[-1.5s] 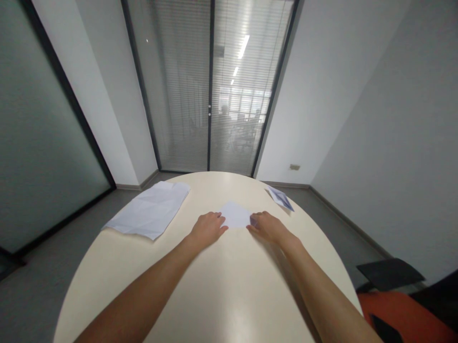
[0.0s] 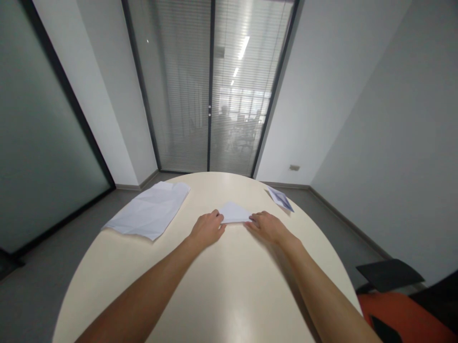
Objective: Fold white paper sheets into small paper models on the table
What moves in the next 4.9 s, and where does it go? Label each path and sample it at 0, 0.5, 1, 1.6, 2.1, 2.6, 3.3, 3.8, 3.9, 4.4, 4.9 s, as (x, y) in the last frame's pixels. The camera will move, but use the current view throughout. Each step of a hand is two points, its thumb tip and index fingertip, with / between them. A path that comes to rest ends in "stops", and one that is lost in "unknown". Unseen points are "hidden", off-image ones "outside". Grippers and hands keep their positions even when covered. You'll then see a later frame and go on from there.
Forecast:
small folded white paper: (233, 213) (233, 211) (232, 211) (232, 212) (232, 212) (231, 211) (229, 214) (226, 218) (226, 218) (225, 224) (230, 222)
left hand: (224, 225)/(222, 223) (214, 217)/(218, 215) (213, 213)/(213, 213) (211, 215)/(212, 207) (213, 216)/(221, 213) (218, 222)/(223, 223) (228, 222)/(222, 215) (222, 222)/(221, 212) (220, 221)/(222, 213) (221, 221)/(228, 222) (234, 237)/(231, 227)
right hand: (247, 222)/(250, 222) (252, 219)/(251, 221) (254, 218)/(253, 221) (253, 216)/(255, 220) (253, 216)/(256, 210) (225, 234)/(224, 217) (239, 228)/(237, 217) (240, 230)/(230, 227) (241, 231)/(229, 231) (241, 234)/(226, 230) (234, 233)/(229, 227)

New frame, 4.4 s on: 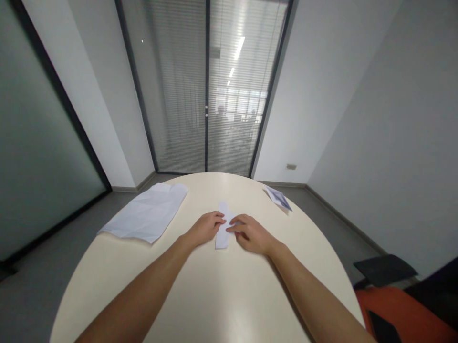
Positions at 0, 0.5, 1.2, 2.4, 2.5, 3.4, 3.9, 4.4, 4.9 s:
small folded white paper: (224, 226) (230, 224) (232, 224) (233, 217) stops
left hand: (220, 223)/(228, 224) (233, 238)/(230, 229) (225, 234)/(230, 232) (220, 219)/(220, 219) (219, 218)/(220, 217) (211, 217)/(211, 213) (210, 216)/(212, 216) (211, 217)/(213, 218) (210, 220)/(214, 220)
right hand: (240, 236)/(225, 232) (233, 235)/(228, 229) (237, 234)/(232, 218) (243, 217)/(243, 217) (244, 216)/(243, 215) (248, 217)/(250, 206) (251, 220)/(249, 205) (252, 223)/(244, 208) (253, 228)/(243, 210)

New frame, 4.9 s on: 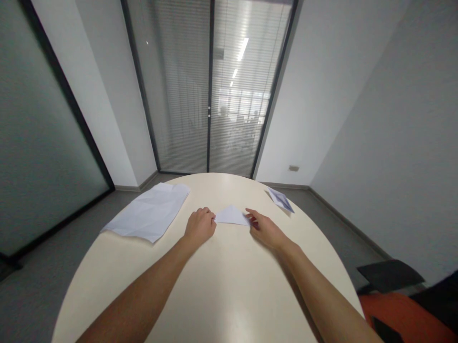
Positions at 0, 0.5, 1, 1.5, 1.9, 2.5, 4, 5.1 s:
left hand: (212, 220)/(215, 219) (218, 220)/(218, 222) (218, 218)/(215, 221) (215, 216)/(214, 220) (211, 218)/(215, 219) (212, 214)/(213, 216) (226, 224)/(225, 225) (229, 233)/(229, 226)
right hand: (255, 229)/(245, 210) (252, 225)/(246, 211) (253, 224)/(249, 219) (253, 221)/(249, 222) (255, 216)/(250, 217) (257, 215)/(252, 213) (242, 221)/(235, 215) (239, 234)/(235, 230)

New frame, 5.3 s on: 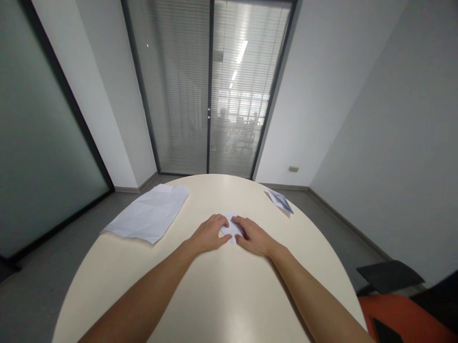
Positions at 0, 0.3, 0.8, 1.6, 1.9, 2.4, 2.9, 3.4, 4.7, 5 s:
left hand: (229, 237)/(229, 229) (231, 237)/(233, 229) (230, 242)/(235, 233) (230, 237)/(234, 228) (229, 237)/(231, 225) (228, 238)/(231, 227) (228, 238)/(230, 232) (228, 230)/(229, 231) (223, 222)/(227, 220) (221, 223)/(227, 217)
right hand: (238, 238)/(231, 220) (235, 233)/(230, 219) (237, 229)/(232, 216) (236, 237)/(230, 226) (238, 242)/(230, 243) (233, 241)/(227, 229) (234, 246)/(230, 232) (236, 232)/(230, 232) (245, 223)/(237, 213) (244, 224)/(238, 218)

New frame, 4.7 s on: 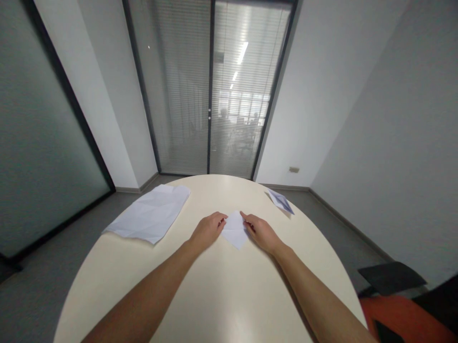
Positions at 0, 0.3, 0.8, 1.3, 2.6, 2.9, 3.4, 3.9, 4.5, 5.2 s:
small folded white paper: (235, 230) (235, 230) (235, 231) (233, 234) (236, 228) (236, 227) (234, 227) (234, 224) (235, 228) (234, 219)
left hand: (224, 222)/(228, 220) (222, 223)/(228, 218) (224, 228)/(233, 228) (227, 229)/(231, 229) (236, 240)/(234, 228) (233, 236)/(230, 229) (235, 240)/(231, 229) (231, 231)/(235, 231) (234, 241)/(235, 238) (222, 223)/(227, 222)
right hand: (246, 224)/(238, 213) (245, 224)/(239, 218) (242, 225)/(235, 223) (238, 235)/(229, 228) (253, 233)/(251, 237) (252, 234)/(247, 231) (246, 231)/(245, 234) (246, 234)/(243, 225) (246, 236)/(241, 231) (246, 229)/(240, 222)

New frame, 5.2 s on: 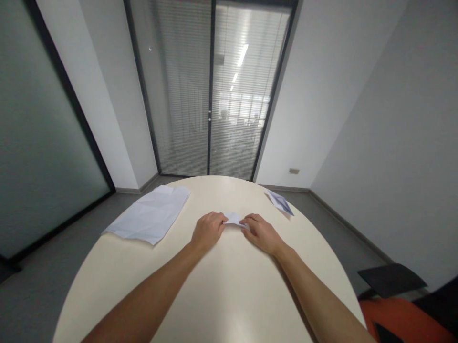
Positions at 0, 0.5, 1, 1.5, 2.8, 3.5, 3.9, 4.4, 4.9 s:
small folded white paper: (233, 220) (238, 219) (236, 224) (235, 231) (235, 231) (233, 235) (233, 230) (235, 228) (235, 224)
left hand: (221, 223)/(226, 223) (228, 220)/(229, 218) (225, 215)/(223, 214) (224, 226)/(227, 219) (230, 237)/(234, 225) (226, 232)/(231, 222) (227, 230)/(232, 228) (229, 237)/(232, 232) (228, 234)/(230, 233)
right hand: (245, 229)/(240, 223) (249, 218)/(245, 215) (248, 217)/(249, 204) (244, 222)/(241, 221) (243, 231)/(234, 230) (244, 240)/(234, 234) (244, 238)/(235, 231) (244, 234)/(240, 232) (246, 230)/(243, 232)

